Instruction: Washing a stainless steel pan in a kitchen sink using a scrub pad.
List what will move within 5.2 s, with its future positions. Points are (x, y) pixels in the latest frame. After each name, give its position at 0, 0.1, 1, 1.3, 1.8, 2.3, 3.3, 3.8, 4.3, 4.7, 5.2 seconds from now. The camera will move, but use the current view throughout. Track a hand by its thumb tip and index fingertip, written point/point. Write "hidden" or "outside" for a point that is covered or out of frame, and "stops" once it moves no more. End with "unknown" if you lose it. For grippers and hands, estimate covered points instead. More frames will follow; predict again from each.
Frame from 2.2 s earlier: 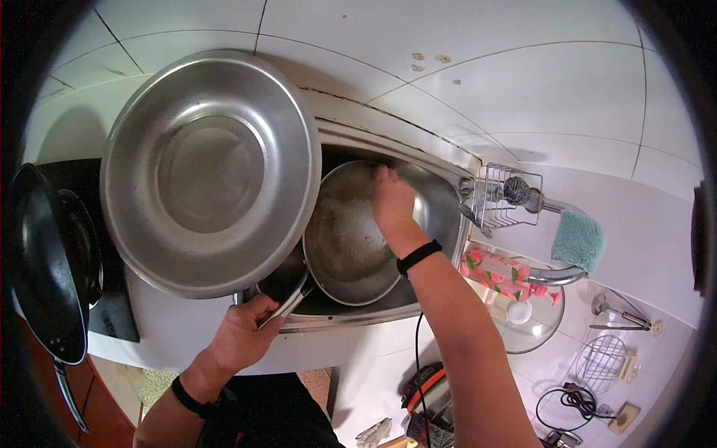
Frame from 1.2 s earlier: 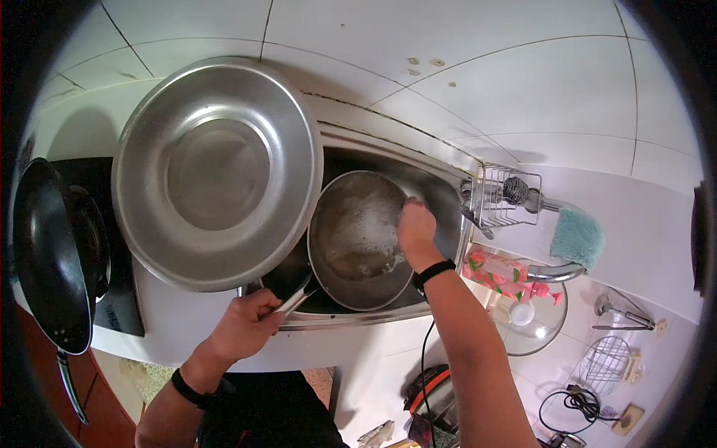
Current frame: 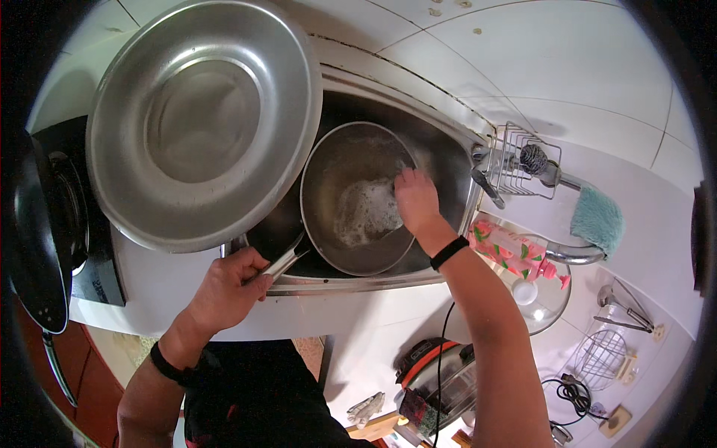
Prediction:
steel wool scrub pad: (399, 170) (399, 193) (418, 162) hidden hidden hidden hidden hidden (334, 164) (353, 156) hidden
right hand: (404, 193)/(402, 183) (401, 212)/(401, 204) (415, 187)/(410, 171) (401, 196)/(401, 182) (308, 189)/(305, 201) (388, 224)/(391, 223) (357, 145)/(351, 132) (392, 227)/(391, 222) (336, 148)/(327, 147) (365, 142)/(357, 138) (363, 227)/(372, 219)

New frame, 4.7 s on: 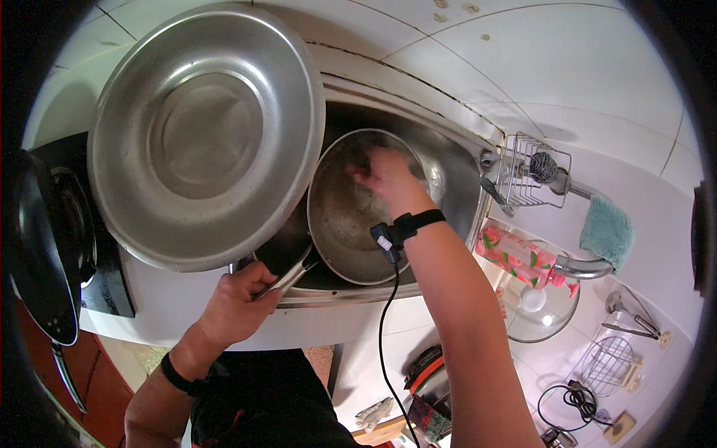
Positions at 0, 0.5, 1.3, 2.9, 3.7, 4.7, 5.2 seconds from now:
stainless steel pan: (363, 208) (368, 206) (366, 206) (369, 205) (369, 216) (395, 246) (380, 221)
steel wool scrub pad: (358, 164) hidden hidden (370, 209) (417, 216) (419, 240) (420, 252)
left hand: (277, 293)/(272, 292) (277, 294)/(271, 292) (277, 293)/(272, 292) (306, 286)/(291, 288) (310, 297)/(293, 302) (303, 347)/(289, 361) (294, 329)/(274, 348)
right hand: (371, 148)/(362, 144) (371, 234)/(379, 226) (387, 215)/(390, 206) (363, 216)/(373, 207) (424, 222)/(432, 212) (451, 259)/(453, 255) (427, 255)/(429, 251)

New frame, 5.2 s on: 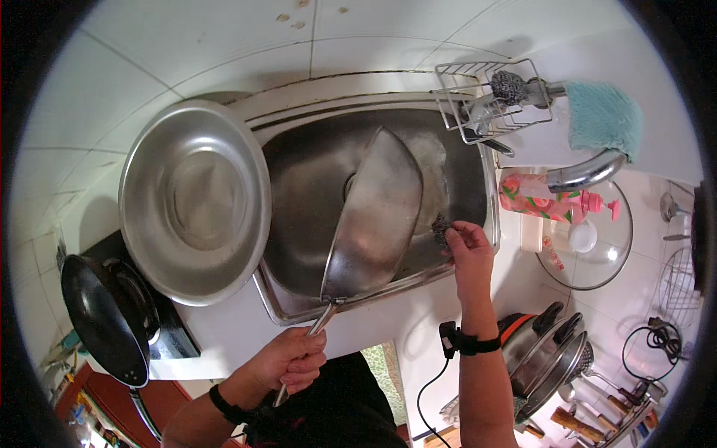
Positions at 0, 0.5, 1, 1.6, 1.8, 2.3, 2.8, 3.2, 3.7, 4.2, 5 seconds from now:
stainless steel pan: (375, 215) (369, 202) (374, 193) (383, 196) (378, 200) (365, 209) (375, 213) (395, 210) (432, 211) (416, 214) (412, 213)
steel wool scrub pad: (443, 230) (409, 232) (406, 226) (404, 231) (407, 234) (408, 233) (387, 284) (371, 260) (406, 261) (407, 260) (413, 263)
left hand: (322, 334)/(309, 354) (328, 313)/(317, 336) (335, 294)/(330, 324) (340, 297)/(332, 311) (336, 300)/(322, 317) (325, 299)/(315, 319) (323, 288)/(316, 307) (352, 276)/(348, 299) (410, 254)/(417, 279) (393, 265)/(408, 282) (365, 246)/(399, 261)
right hand: (450, 231)/(452, 225) (419, 236)/(421, 231) (411, 230)/(414, 226) (407, 234)/(413, 230) (410, 234)/(414, 230) (410, 234)/(415, 232) (395, 284)/(402, 280) (381, 264)/(385, 257) (417, 260)/(417, 249) (420, 259)/(414, 252) (427, 263)/(416, 258)

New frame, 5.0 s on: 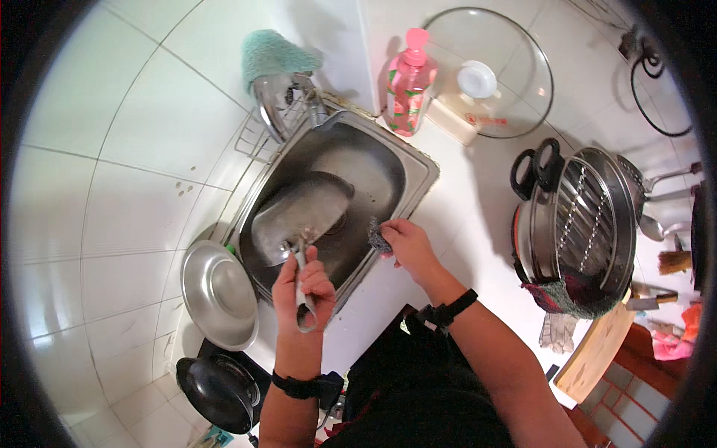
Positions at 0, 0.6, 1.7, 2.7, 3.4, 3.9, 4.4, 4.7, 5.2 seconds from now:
stainless steel pan: (300, 216) (296, 211) (303, 203) (308, 190) (331, 185) (329, 183) (333, 181) (330, 183) (335, 147)
left hand: (294, 254)/(315, 248) (283, 247)/(300, 240) (312, 231)/(328, 230) (358, 159)/(368, 159) (381, 141)/(395, 132) (386, 138)/(401, 133) (386, 179)/(394, 188) (394, 196)/(403, 200) (393, 155)/(405, 159)
right hand: (385, 228)/(382, 231) (385, 222)/(384, 219) (395, 204)/(389, 200) (429, 71)/(418, 71) (425, 46)/(428, 56) (423, 41)/(426, 46) (426, 41)/(422, 49) (425, 41)/(423, 55) (424, 41)/(422, 55)

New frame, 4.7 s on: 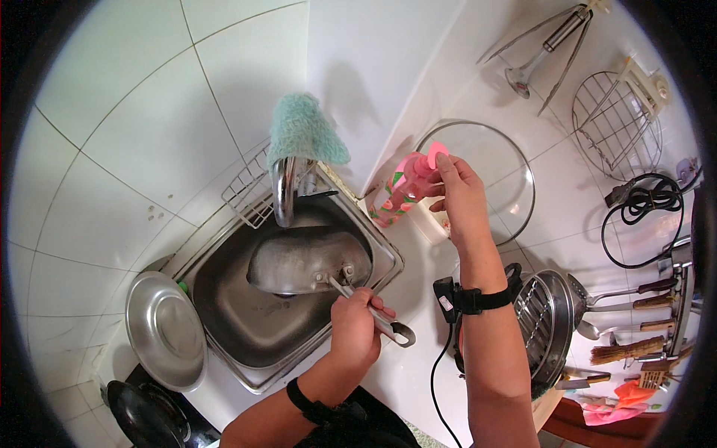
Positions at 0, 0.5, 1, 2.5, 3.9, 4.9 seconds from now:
stainless steel pan: (308, 261) (329, 226) (324, 223) (268, 257) (270, 271) (289, 288)
left hand: (366, 289)/(374, 294) (375, 252)/(385, 258) (367, 242)/(374, 246) (228, 319)/(235, 325) (261, 337)/(271, 351) (295, 364)/(281, 376)
right hand: (442, 154)/(431, 163) (441, 154)/(430, 163) (442, 158)/(429, 167) (294, 323)/(296, 321) (310, 297)/(318, 295) (327, 306)/(327, 313)

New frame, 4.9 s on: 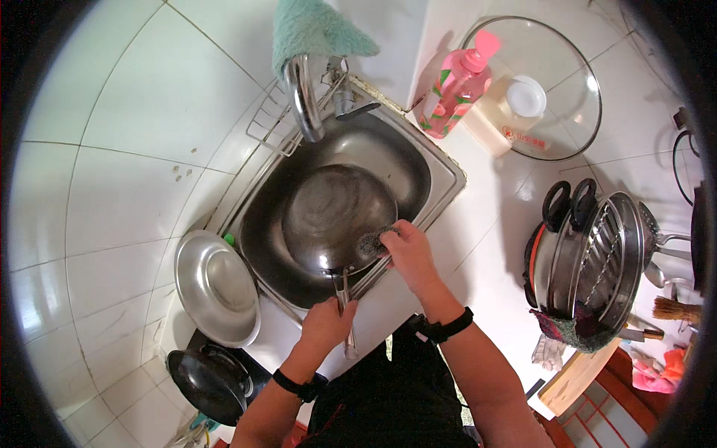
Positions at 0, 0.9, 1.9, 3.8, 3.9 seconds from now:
stainless steel pan: (339, 218) (450, 194) stops
steel wool scrub pad: (374, 243) hidden (412, 143) (443, 85) (443, 85)
left hand: (354, 301)/(341, 315) (472, 104)/(458, 83) (470, 56)/(459, 47) stops
right hand: (384, 233)/(385, 241) (397, 180)/(389, 179) (422, 125)/(408, 123) (458, 60)/(445, 49) (458, 60)/(444, 49)

